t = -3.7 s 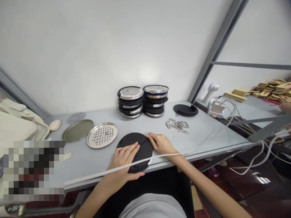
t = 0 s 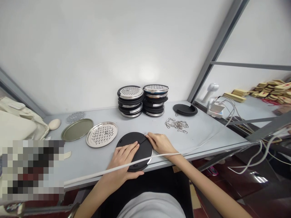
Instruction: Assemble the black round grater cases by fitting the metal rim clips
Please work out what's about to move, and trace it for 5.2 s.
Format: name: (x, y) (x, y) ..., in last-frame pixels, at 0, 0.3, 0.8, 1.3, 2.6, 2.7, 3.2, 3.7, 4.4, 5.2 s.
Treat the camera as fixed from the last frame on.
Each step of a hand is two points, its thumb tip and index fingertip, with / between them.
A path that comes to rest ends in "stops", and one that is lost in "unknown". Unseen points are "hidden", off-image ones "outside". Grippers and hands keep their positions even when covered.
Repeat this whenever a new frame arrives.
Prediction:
left hand: (141, 170)/(141, 146) (141, 170)/(141, 145) (141, 170)/(141, 146) (141, 171)/(140, 146) (141, 169)/(141, 146) (141, 169)/(141, 145) (141, 169)/(141, 146) (140, 169)/(141, 146) (131, 170)/(137, 147) (131, 170)/(137, 147)
right hand: (147, 136)/(149, 141) (147, 136)/(150, 141) (147, 136)/(150, 141) (147, 136)/(149, 141) (150, 133)/(147, 133) (151, 132)/(149, 134) (148, 135)/(143, 134) (147, 135)/(141, 133) (147, 138)/(141, 136) (145, 139)/(144, 137)

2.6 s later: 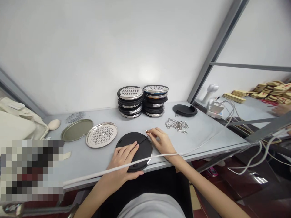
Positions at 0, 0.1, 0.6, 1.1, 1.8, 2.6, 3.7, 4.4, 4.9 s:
small metal clip with ring: (147, 132) (148, 130) (145, 134) (146, 135) (146, 137) stops
left hand: (141, 170)/(141, 146) (141, 170)/(141, 146) (141, 170)/(141, 146) (140, 170)/(141, 146) (131, 170)/(137, 147) (131, 171)/(136, 147) (130, 170)/(136, 147) (126, 170)/(135, 148) (127, 170)/(136, 147)
right hand: (150, 133)/(147, 134) (151, 132)/(149, 134) (148, 135)/(143, 134) (147, 136)/(141, 133) (147, 138)/(141, 137) (145, 139)/(144, 138) (144, 144)/(144, 138) stops

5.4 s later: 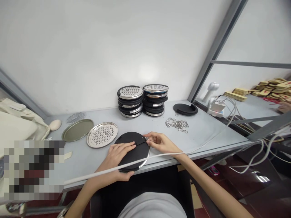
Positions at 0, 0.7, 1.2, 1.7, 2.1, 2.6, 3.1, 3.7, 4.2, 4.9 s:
left hand: (128, 170)/(137, 147) (129, 171)/(137, 147) (130, 170)/(137, 147) (130, 170)/(137, 147) (130, 170)/(137, 147) (130, 170)/(137, 147) (129, 169)/(137, 148) (135, 165)/(140, 147) stops
right hand: (147, 142)/(143, 138) (148, 140)/(149, 143) (148, 140)/(145, 136) (148, 140)/(143, 135) (147, 140)/(142, 133) (147, 143)/(143, 136) (146, 145)/(145, 137) (145, 150)/(144, 141) (146, 150)/(144, 140) (146, 148)/(141, 140)

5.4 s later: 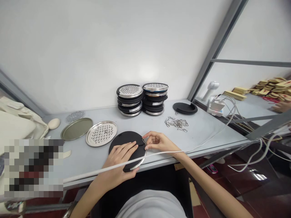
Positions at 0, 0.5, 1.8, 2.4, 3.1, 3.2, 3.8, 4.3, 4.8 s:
right hand: (146, 149)/(143, 139) (147, 149)/(143, 140) (144, 143)/(142, 138) (143, 144)/(141, 137) (143, 143)/(140, 138) (142, 144)/(140, 137) (143, 145)/(141, 138) (144, 143)/(141, 138) (143, 142)/(142, 137)

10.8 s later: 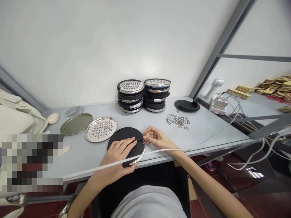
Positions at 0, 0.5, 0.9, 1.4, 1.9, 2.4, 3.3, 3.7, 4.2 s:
right hand: (144, 137)/(145, 135) (145, 140)/(143, 135) (146, 144)/(143, 136) stops

